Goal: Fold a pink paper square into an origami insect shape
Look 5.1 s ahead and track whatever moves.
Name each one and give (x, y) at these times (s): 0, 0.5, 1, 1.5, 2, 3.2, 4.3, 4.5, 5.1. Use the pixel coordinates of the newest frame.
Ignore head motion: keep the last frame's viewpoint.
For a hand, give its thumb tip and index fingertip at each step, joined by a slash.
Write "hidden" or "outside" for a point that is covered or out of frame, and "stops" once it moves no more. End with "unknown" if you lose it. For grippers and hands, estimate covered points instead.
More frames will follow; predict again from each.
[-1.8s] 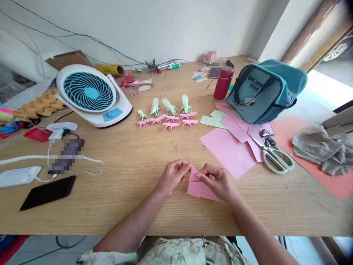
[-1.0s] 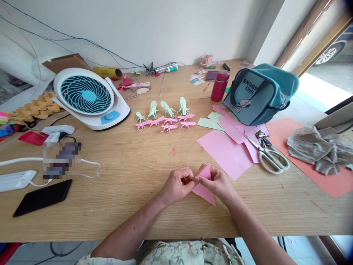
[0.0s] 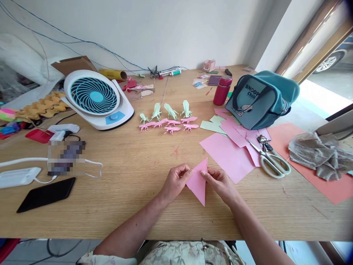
folded pink paper triangle: (199, 182) (197, 186) (192, 176) (194, 171) (194, 171) (191, 175) (193, 178) stops
left hand: (194, 170)/(189, 179) (196, 171)/(190, 181) (188, 165)/(185, 174) (188, 164)/(185, 175) (186, 164)/(178, 177) (189, 165)/(184, 174) (191, 171)/(189, 177) (192, 171)/(188, 178) (190, 169)/(187, 177)
right hand: (201, 172)/(201, 183) (197, 177)/(199, 187) (201, 171)/(199, 175) (195, 178)/(203, 186) (196, 178)/(206, 187) (195, 185)/(192, 169) (194, 177)/(199, 187) (195, 176)/(192, 180) (192, 174)/(191, 180)

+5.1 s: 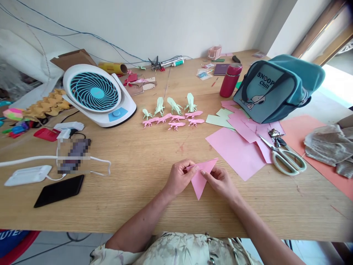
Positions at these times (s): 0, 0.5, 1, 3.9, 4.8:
folded pink paper triangle: (201, 176) (191, 161) (191, 158) (205, 181) (203, 178)
white-handled scissors: (280, 155) (280, 155) (280, 155) (280, 203) (225, 207)
left hand: (198, 167)/(195, 175) (185, 155)/(182, 166) (185, 153)/(183, 161) (203, 173)/(201, 155) (201, 173)/(197, 153)
right hand: (200, 173)/(198, 177) (195, 180)/(199, 185) (198, 177)/(202, 182) (264, 217)/(252, 207) (228, 213)/(215, 217)

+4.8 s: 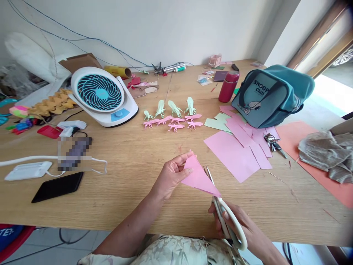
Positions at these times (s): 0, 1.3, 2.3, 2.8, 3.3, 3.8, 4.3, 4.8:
folded pink paper triangle: (199, 177) (198, 180) (200, 185) (200, 184) (201, 184) (202, 188) (199, 189) (198, 191)
white-handled scissors: (220, 205) (219, 207) (220, 209) (219, 209) (218, 208) (218, 209) (218, 208) (217, 213)
left hand: (197, 171)/(194, 153) (197, 174)/(194, 154) (199, 179)/(196, 158) (199, 178)/(196, 158) (198, 178)/(195, 158) (200, 182)/(197, 159) (195, 170)/(192, 158) (191, 169)/(191, 161)
right hand: (221, 211)/(209, 216) (216, 207)/(210, 220) (214, 206)/(211, 221) (212, 206)/(208, 219) (212, 205)/(207, 218) (212, 203)/(206, 217) (208, 205)/(207, 219) (208, 207)/(203, 218)

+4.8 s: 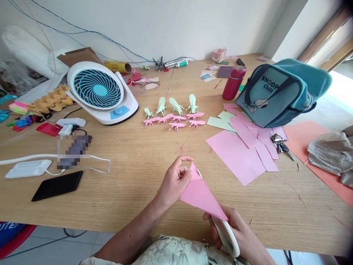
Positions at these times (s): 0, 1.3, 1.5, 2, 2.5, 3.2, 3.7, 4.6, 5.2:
white-handled scissors: (221, 220) (219, 215) (219, 214) (218, 214) (219, 213) (219, 216) (220, 217) (219, 218) (219, 213)
left hand: (193, 172)/(193, 163) (195, 172)/(191, 170) (194, 170)/(190, 169) (195, 171)/(191, 169) (196, 172)/(197, 171) (194, 170)/(194, 167) (193, 167)/(188, 169) stops
right hand: (211, 213)/(205, 224) (207, 212)/(201, 223) (206, 211)/(201, 223) (207, 213)/(208, 229) (206, 213)/(208, 229) (208, 212)/(199, 218) (209, 212)/(200, 220) (208, 213)/(198, 219) (208, 214)/(204, 225)

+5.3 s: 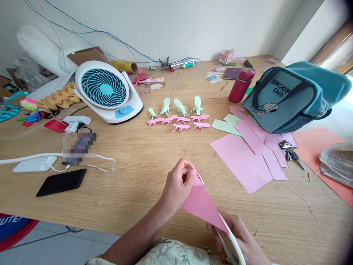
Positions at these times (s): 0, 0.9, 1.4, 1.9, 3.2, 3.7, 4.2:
folded pink paper triangle: (201, 202) (202, 203) (203, 207) (204, 207) (205, 210) (202, 198) (207, 198)
white-handled scissors: (223, 222) (224, 222) (222, 219) (222, 218) (221, 217) (278, 188) hidden
right hand: (212, 223)/(207, 233) (211, 223)/(205, 232) (209, 225)/(212, 242) (208, 224)/(213, 238) (207, 226)/(201, 229) (266, 202)/(274, 208) unknown

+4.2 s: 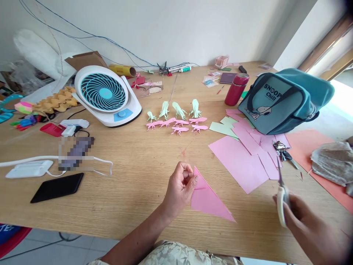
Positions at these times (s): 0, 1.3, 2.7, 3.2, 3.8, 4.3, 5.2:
folded pink paper triangle: (206, 199) (198, 204) (200, 209) (201, 210) (201, 211) stops
white-handled scissors: hidden (220, 197) (215, 214) (215, 213) (216, 213) (216, 214) (217, 211)
left hand: (197, 175)/(191, 176) (199, 176)/(198, 182) (195, 173)/(192, 181) stops

